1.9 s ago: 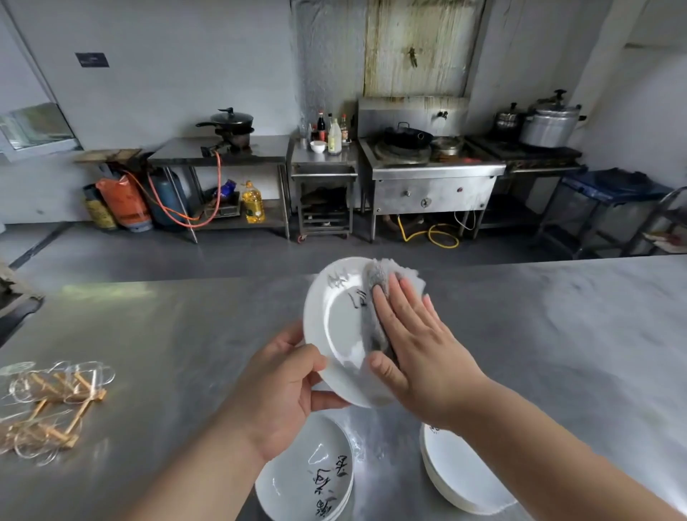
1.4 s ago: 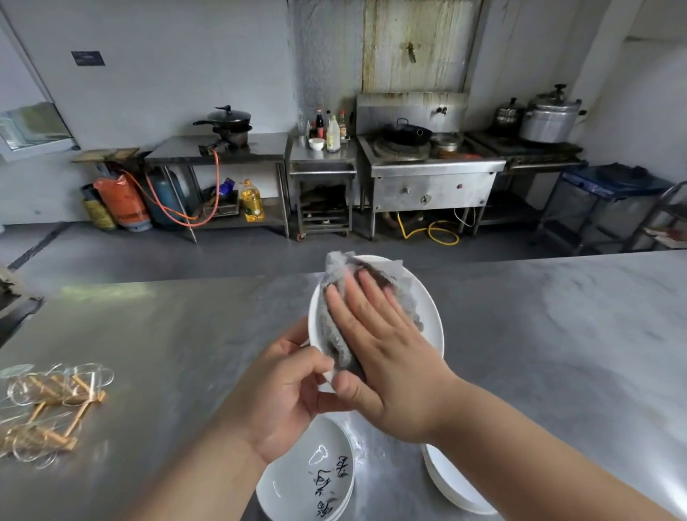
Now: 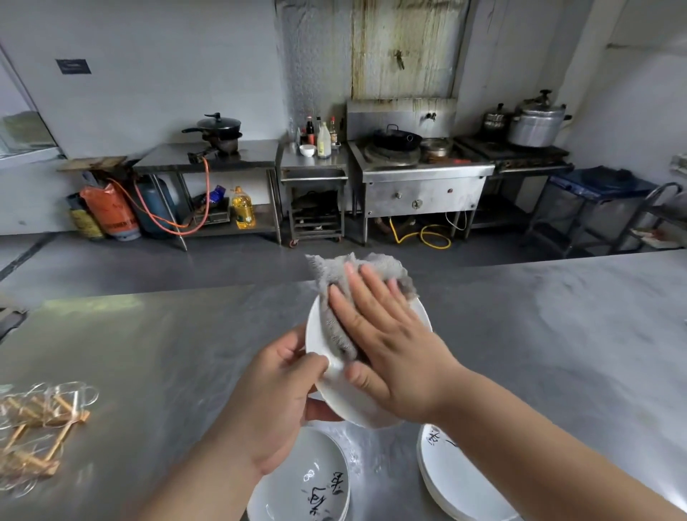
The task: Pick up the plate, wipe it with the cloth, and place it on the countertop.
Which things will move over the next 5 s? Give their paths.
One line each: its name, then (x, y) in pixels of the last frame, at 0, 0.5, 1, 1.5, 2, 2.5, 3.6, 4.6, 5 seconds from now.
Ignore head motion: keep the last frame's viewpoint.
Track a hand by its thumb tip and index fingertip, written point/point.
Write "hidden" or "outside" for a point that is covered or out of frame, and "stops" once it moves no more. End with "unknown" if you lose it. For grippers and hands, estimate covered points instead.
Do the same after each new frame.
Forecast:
white plate with black calligraphy: (367, 352) (371, 368) (356, 357) (345, 339) (352, 364) (334, 352) (340, 333) (336, 374) (343, 369)
gray cloth: (357, 298) (360, 291) (397, 317) (401, 348) (399, 336) (386, 357) (380, 369) (341, 336) (348, 323)
left hand: (328, 364)/(345, 337) (321, 368)/(342, 343) (298, 314)/(317, 305) (286, 330)/(297, 323) (293, 326)/(303, 343) (270, 342)/(292, 354) (282, 334)/(294, 334) (302, 338)/(341, 323) (321, 340)/(354, 320)
right hand: (341, 358)/(338, 287) (361, 327)/(351, 271) (389, 300)/(396, 301) (404, 325)/(403, 333) (399, 321)/(406, 339) (390, 339)/(389, 356) (389, 344)/(382, 352) (345, 368)/(340, 309) (337, 354)/(340, 293)

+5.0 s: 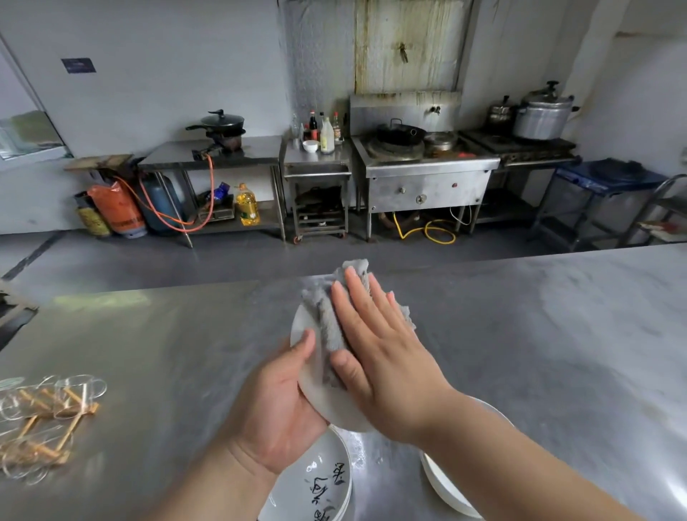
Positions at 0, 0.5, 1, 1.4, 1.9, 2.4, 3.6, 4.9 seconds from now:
white plate with black calligraphy: (341, 360) (342, 364) (340, 362) (340, 340) (367, 355) (372, 356) (350, 327) (355, 310)
gray cloth: (346, 314) (346, 310) (338, 299) (358, 272) (381, 289) (393, 293) (388, 283) (405, 282)
left hand: (319, 331)/(352, 312) (315, 335)/(350, 323) (311, 331)/(341, 313) (303, 312)/(335, 297) (332, 334)/(357, 321) (340, 338)/(365, 331) (305, 318)/(342, 311) (349, 327)/(369, 315)
right hand: (334, 344)/(338, 285) (346, 324)/(357, 271) (343, 299)/(331, 267) (372, 276)/(357, 247) (383, 294)/(365, 264) (390, 303)/(377, 278) (393, 295)/(383, 259) (406, 292)/(411, 258)

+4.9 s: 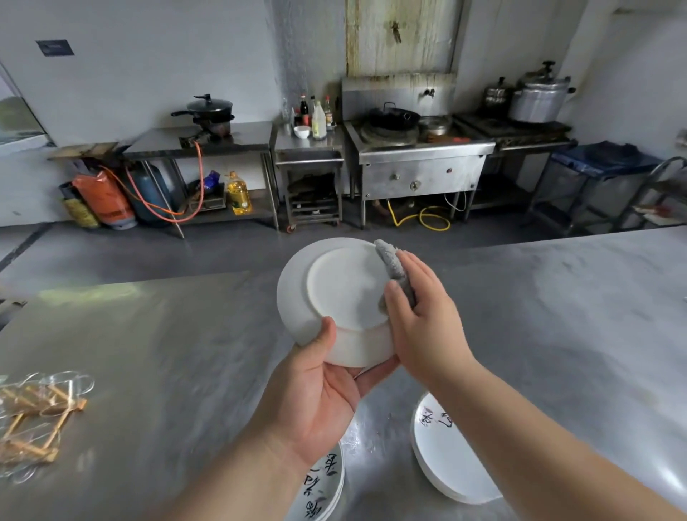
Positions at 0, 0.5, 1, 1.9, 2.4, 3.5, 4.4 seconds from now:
white plate with black calligraphy: (341, 303) (356, 308) (334, 311) (461, 410) (478, 398) (469, 433) (461, 436)
gray cloth: (394, 273) (403, 263) (389, 295) (552, 459) (560, 433) (508, 409) (344, 443)
left hand: (335, 320)/(357, 307) (319, 313)/(355, 308) (338, 331)/(359, 316) (457, 399)/(448, 407) (420, 362)/(437, 400) (404, 415)/(389, 405) (248, 458)/(232, 481)
right hand: (394, 283)/(400, 248) (411, 289)/(389, 247) (378, 323)/(402, 275) (511, 406)/(519, 428) (540, 379)/(526, 405) (492, 386)/(508, 402) (340, 435)/(346, 442)

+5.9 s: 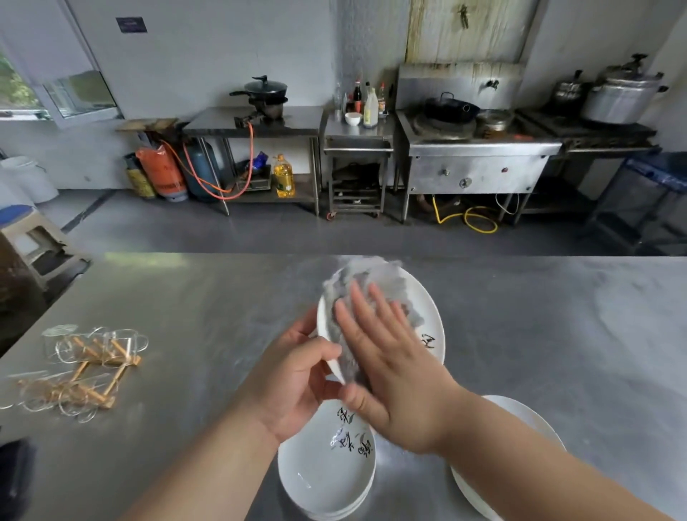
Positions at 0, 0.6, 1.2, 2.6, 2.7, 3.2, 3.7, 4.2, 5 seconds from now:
white plate with black calligraphy: (381, 325) (364, 323) (375, 343) (360, 323) (360, 321) (348, 346) (357, 404) (384, 412) (378, 398)
gray cloth: (367, 306) (383, 349) (410, 307) (411, 301) (404, 304) (409, 338) (387, 352) (420, 370) (405, 352)
left hand: (341, 354)/(356, 311) (330, 353)/(340, 305) (350, 369)/(359, 317) (329, 348)/(337, 315) (333, 346)/(339, 312) (310, 352)/(314, 336) (319, 355)/(335, 348) (346, 373)/(352, 368) (337, 349)/(352, 341)
right hand: (336, 384)/(341, 303) (352, 427)/(364, 338) (386, 356)/(397, 295) (408, 324)/(405, 288) (409, 316)/(409, 283) (408, 325)/(412, 287) (377, 336)/(405, 354) (412, 340)/(434, 368) (397, 337)/(427, 354)

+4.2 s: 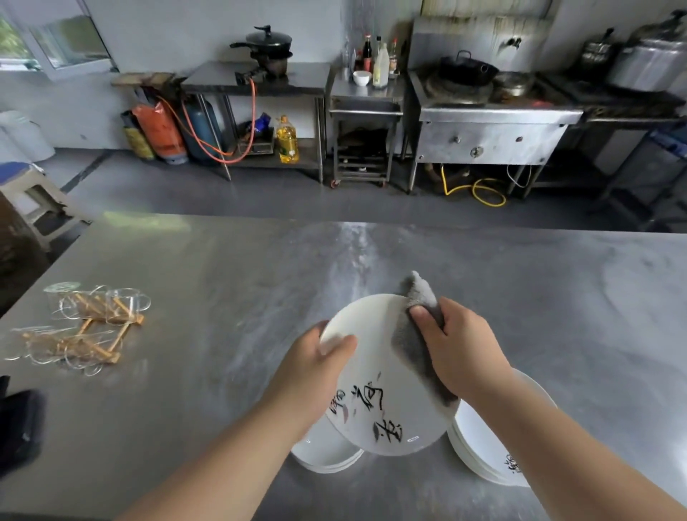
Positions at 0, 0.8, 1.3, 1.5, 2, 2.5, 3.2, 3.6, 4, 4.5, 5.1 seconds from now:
white plate with black calligraphy: (386, 375) (381, 360) (381, 392) (384, 386) (384, 386) (397, 397) (527, 402) (532, 373) (539, 369) (565, 404) (562, 417)
gray cloth: (424, 335) (410, 317) (395, 328) (406, 333) (415, 344) (436, 376) (593, 370) (578, 360) (543, 374) (560, 397) (607, 388)
left hand: (349, 335)/(356, 331) (340, 312)/(356, 305) (351, 337)/(364, 331) (342, 329)/(350, 339) (339, 339)/(350, 353) (352, 353)/(362, 362) (521, 438)/(520, 426) (506, 355)/(523, 356) (511, 345)/(543, 345) (539, 370)/(576, 375) (555, 387)/(554, 386)
right hand: (417, 306)/(439, 334) (403, 302)/(433, 319) (390, 323)/(423, 335) (403, 309)/(421, 332) (410, 312)/(427, 337) (431, 333)/(447, 360) (599, 349)/(556, 337) (603, 341)/(594, 384) (545, 397)/(534, 342) (577, 412)/(550, 356) (611, 364)/(609, 398)

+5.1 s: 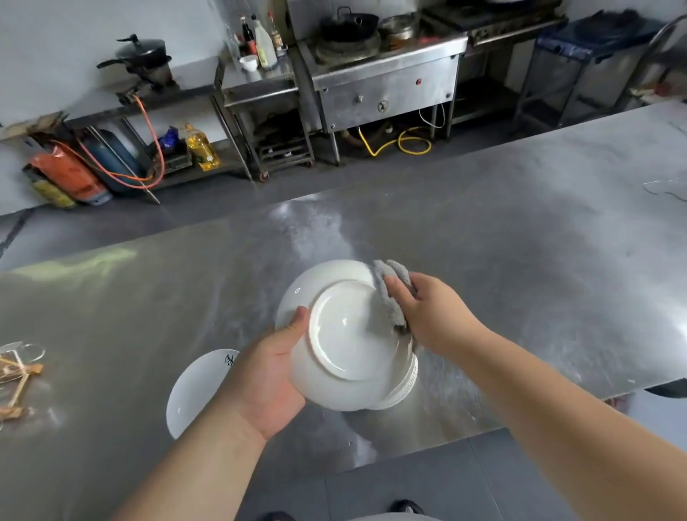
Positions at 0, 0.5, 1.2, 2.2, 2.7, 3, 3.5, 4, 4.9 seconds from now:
white plate with black calligraphy: (346, 335) (350, 333) (350, 338) (340, 315) (326, 300) (334, 311) (327, 281) (338, 278) (363, 317)
gray cloth: (394, 297) (400, 307) (388, 298) (370, 258) (382, 272) (380, 256) (390, 260) (394, 247) (433, 314)
left hand: (310, 312)/(338, 310) (313, 315)/(342, 308) (320, 318)/(340, 312) (302, 294)/(324, 290) (286, 286)/(308, 278) (282, 290)/(314, 285) (280, 279)/(313, 270) (290, 268)/(321, 263) (297, 294)/(339, 327)
right hand: (386, 274)/(403, 305) (400, 277)/(400, 322) (385, 270)/(391, 309) (363, 245)/(374, 270) (381, 250)/(374, 272) (369, 244)/(381, 274) (388, 241)/(378, 272) (389, 227)/(385, 253) (416, 287)/(412, 308)

